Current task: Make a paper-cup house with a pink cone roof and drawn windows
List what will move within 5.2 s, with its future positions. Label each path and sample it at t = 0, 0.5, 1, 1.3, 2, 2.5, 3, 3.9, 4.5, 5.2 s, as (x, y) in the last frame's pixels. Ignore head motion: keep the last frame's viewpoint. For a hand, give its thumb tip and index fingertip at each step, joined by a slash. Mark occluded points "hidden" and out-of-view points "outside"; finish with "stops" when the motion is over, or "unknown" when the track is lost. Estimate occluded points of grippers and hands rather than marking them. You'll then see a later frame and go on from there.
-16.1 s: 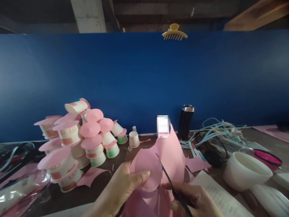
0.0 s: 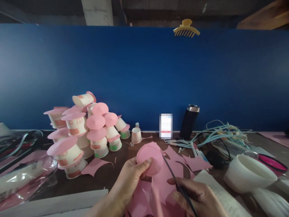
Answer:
left hand: (152, 157)/(146, 169) (150, 156)/(144, 169) (150, 156)/(145, 170) (155, 159)/(154, 166) (154, 159)/(155, 166) (155, 158)/(154, 165) (154, 157)/(152, 166) (153, 158)/(148, 169) (158, 161)/(159, 165) (157, 161)/(159, 167)

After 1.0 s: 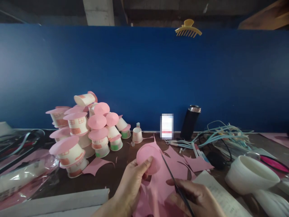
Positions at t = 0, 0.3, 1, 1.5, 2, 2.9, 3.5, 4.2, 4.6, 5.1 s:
pink paper circle: (149, 159) (152, 162) (152, 162) (152, 162) (151, 161) (150, 160) (153, 164) stops
left hand: (152, 157)/(147, 170) (156, 159)/(155, 166) (156, 160)/(156, 167) (156, 159)/(155, 166) (155, 158)/(153, 167) (154, 158)/(150, 170) (159, 161)/(160, 165) (158, 161)/(160, 168) (158, 160)/(159, 167) (159, 160)/(158, 167)

